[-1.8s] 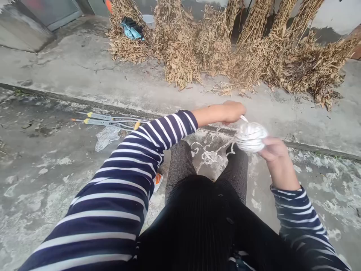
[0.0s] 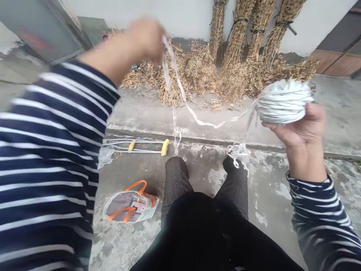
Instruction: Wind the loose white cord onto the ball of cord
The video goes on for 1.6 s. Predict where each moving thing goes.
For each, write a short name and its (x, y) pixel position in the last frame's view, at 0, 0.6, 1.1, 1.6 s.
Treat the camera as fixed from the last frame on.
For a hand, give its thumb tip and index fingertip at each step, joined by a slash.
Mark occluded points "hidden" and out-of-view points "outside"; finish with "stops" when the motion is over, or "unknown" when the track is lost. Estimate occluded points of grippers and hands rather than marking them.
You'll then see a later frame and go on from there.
ball of white cord: (284, 102) (245, 108) (251, 96) outside
loose white cord: (182, 90) (200, 144) (218, 149) (209, 140)
left hand: (164, 57)/(161, 60) (184, 132)/(184, 130) (239, 119)/(237, 124) (212, 137)/(212, 134)
right hand: (298, 104)/(277, 85) (248, 107)/(240, 100) (255, 96)/(249, 89) outside

